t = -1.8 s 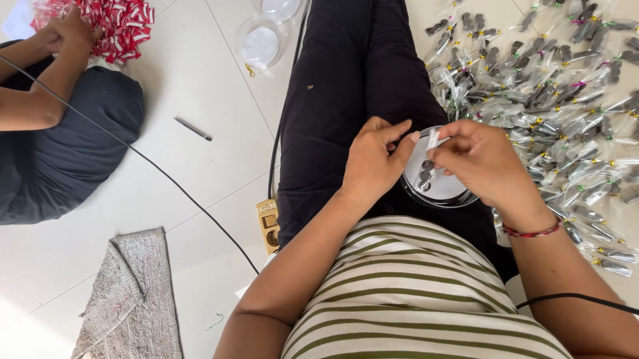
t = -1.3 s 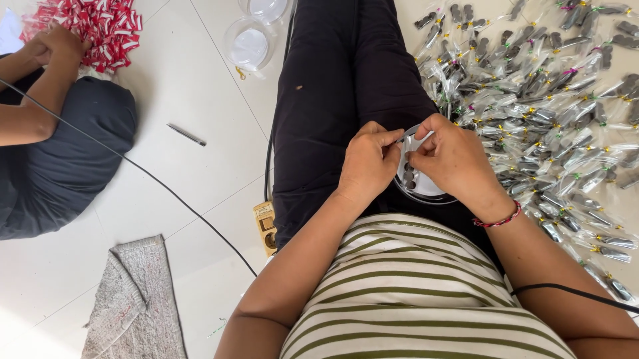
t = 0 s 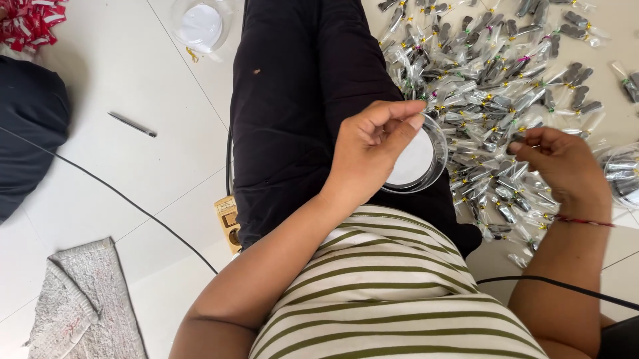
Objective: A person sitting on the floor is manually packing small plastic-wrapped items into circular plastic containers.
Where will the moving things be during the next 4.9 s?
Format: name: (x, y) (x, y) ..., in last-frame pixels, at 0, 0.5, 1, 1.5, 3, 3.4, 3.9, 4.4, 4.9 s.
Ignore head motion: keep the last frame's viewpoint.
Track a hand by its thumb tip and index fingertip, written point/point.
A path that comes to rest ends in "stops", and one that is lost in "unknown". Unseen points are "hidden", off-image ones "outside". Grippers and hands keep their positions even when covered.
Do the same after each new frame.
clear packet of dark pieces with gold tie: (519, 139) (471, 150) (464, 153) (461, 158) (456, 157) (451, 155) (458, 163) stops
left hand: (418, 126)/(424, 109) (453, 165)/(456, 139) (444, 171)/(462, 148) (452, 179)/(454, 142) (445, 170)/(464, 144) (445, 164)/(449, 151) (450, 172)/(464, 162) (446, 174)/(456, 164) (452, 163)/(462, 163)
right hand: (516, 150)/(519, 141) (483, 165)/(476, 156) (466, 159)/(468, 153) (470, 162)/(460, 159) (468, 164)/(462, 159) (465, 160)/(465, 157) (470, 163)/(472, 157) (464, 173)/(467, 162) (481, 160)/(477, 136)

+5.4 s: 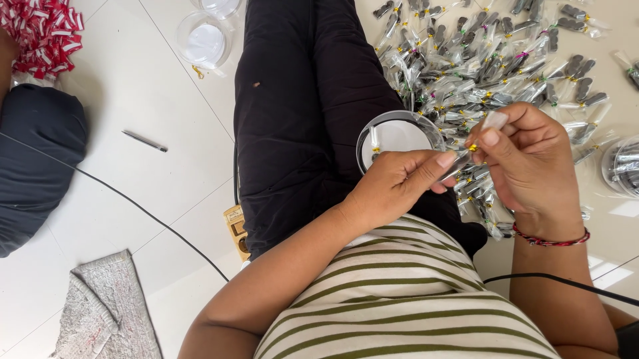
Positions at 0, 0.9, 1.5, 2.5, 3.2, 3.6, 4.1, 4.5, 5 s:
clear packet of dark pieces with gold tie: (470, 151) (399, 152) (405, 150) (419, 135) stops
clear packet of dark pieces with gold tie: hidden hidden hidden (482, 153) (493, 148) (475, 156) (470, 151) (466, 147) (463, 148)
left hand: (446, 162)/(455, 174) (361, 135)/(362, 122) (360, 135)/(365, 123) (374, 124)/(353, 120) (466, 176)/(470, 138) (452, 175)/(466, 153) (455, 171)/(466, 135) (456, 168)/(472, 130) (456, 170)/(466, 137)
right hand: (487, 134)/(491, 126) (405, 149)/(405, 121) (394, 147)/(392, 145) (495, 158)/(493, 156) (517, 152)/(510, 143) (517, 156)/(511, 116) (478, 169)/(500, 121) (477, 155)/(505, 132) (472, 156)/(508, 140)

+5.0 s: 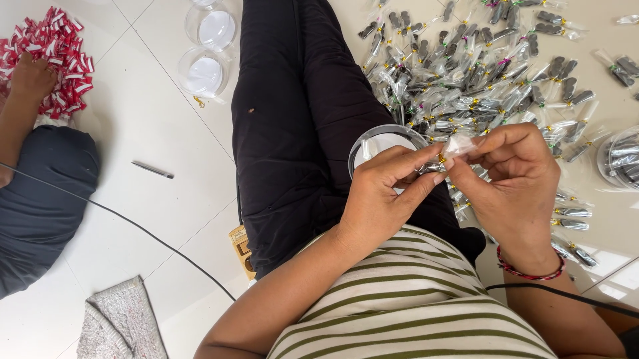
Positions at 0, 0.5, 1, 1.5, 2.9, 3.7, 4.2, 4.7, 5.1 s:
clear packet of dark pieces with gold tie: (442, 159) (441, 154) (443, 153) (436, 149) (398, 159) (396, 152) stops
clear packet of dark pieces with green tie: hidden hidden hidden hidden hidden hidden (456, 159) (493, 131) (438, 156)
left hand: (438, 180)/(443, 149) (431, 169)/(439, 134) (433, 178)/(439, 148) (425, 169)/(432, 145) (368, 163)/(370, 131) (374, 169)/(374, 137) (377, 142)/(371, 119) (429, 164)/(432, 148) (438, 175)/(440, 168)
right hand: (454, 166)/(485, 149) (453, 165)/(489, 147) (452, 161)/(490, 141) (446, 159)/(482, 144) (400, 157)/(405, 147) (471, 133)/(470, 124) (456, 162)/(458, 154) (498, 154)/(493, 140) (464, 168)/(460, 168)

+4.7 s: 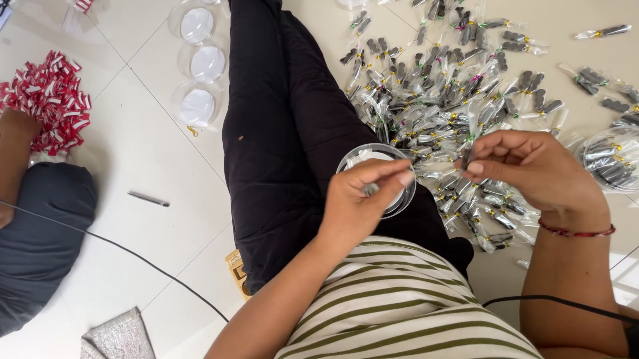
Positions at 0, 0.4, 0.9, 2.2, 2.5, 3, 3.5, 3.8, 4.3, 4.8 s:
clear packet of dark pieces with green tie: (469, 146) (410, 174) (419, 184) (430, 186) (423, 181) (401, 161) (372, 174) (374, 181) (378, 176) (378, 176)
left hand: (408, 181)/(410, 165) (418, 191)/(419, 184) (421, 203)/(418, 196) (428, 215)/(424, 214) (422, 215)/(417, 209) (365, 176)/(375, 148) (380, 201)/(372, 163) (380, 203)/(371, 175) (387, 203)/(374, 175) (389, 187)/(373, 163)
right hand: (475, 167)/(470, 154) (443, 182)/(440, 183) (436, 198)/(434, 193) (440, 189)/(436, 184) (436, 183)/(434, 172) (415, 157)/(413, 134) (387, 163)/(383, 148) (393, 170)/(390, 167) (415, 147)/(412, 142) (438, 186)/(437, 175)

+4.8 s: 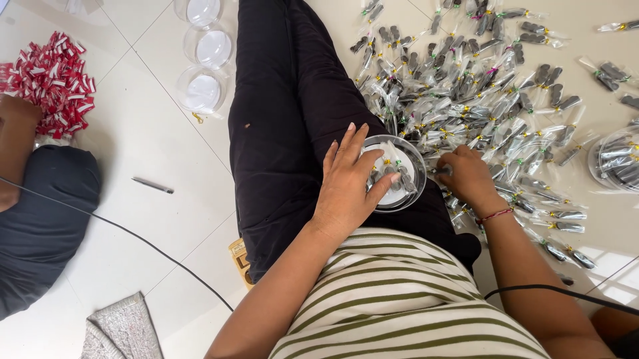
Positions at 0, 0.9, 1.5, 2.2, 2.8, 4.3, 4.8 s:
clear packet of dark pieces with gold tie: (439, 171) (427, 163) (418, 167) (415, 166) (418, 169) (412, 172) (405, 170)
left hand: (396, 178)/(380, 154) (423, 185)/(422, 156) (413, 183)/(417, 172) (413, 185)/(419, 174) (411, 184)/(420, 181) (407, 184)/(410, 173) (401, 175)/(406, 168)
right hand: (442, 179)/(442, 169) (435, 182)/(434, 170) (426, 175)/(427, 170) (428, 171)/(421, 168) (426, 172)/(424, 174) (424, 178)/(421, 181) (415, 178)/(415, 179)

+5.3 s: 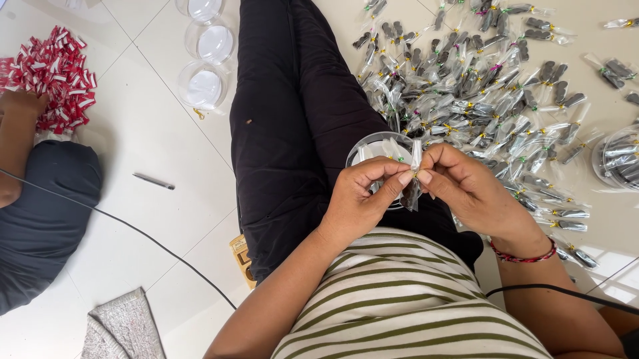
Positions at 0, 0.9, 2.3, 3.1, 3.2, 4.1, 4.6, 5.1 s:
clear packet of dark pieces with gold tie: (414, 176) (391, 157) (387, 163) stops
clear packet of dark pieces with gold tie: hidden hidden (457, 165) (433, 163) (432, 166) (426, 173) (434, 192) (425, 179)
left hand: (409, 175)/(415, 172) (369, 156)/(378, 133) (352, 156)/(359, 125) (417, 190)/(424, 166) (417, 192)/(422, 175) (418, 196)/(423, 187) (425, 214)/(434, 206) (417, 199)/(423, 189)
right hand: (426, 173)/(425, 180) (395, 156)/(397, 140) (455, 172)/(453, 166) (439, 186)/(437, 171) (443, 180)/(433, 166) (435, 180)/(426, 154) (445, 198)/(442, 174) (436, 185)/(442, 167)

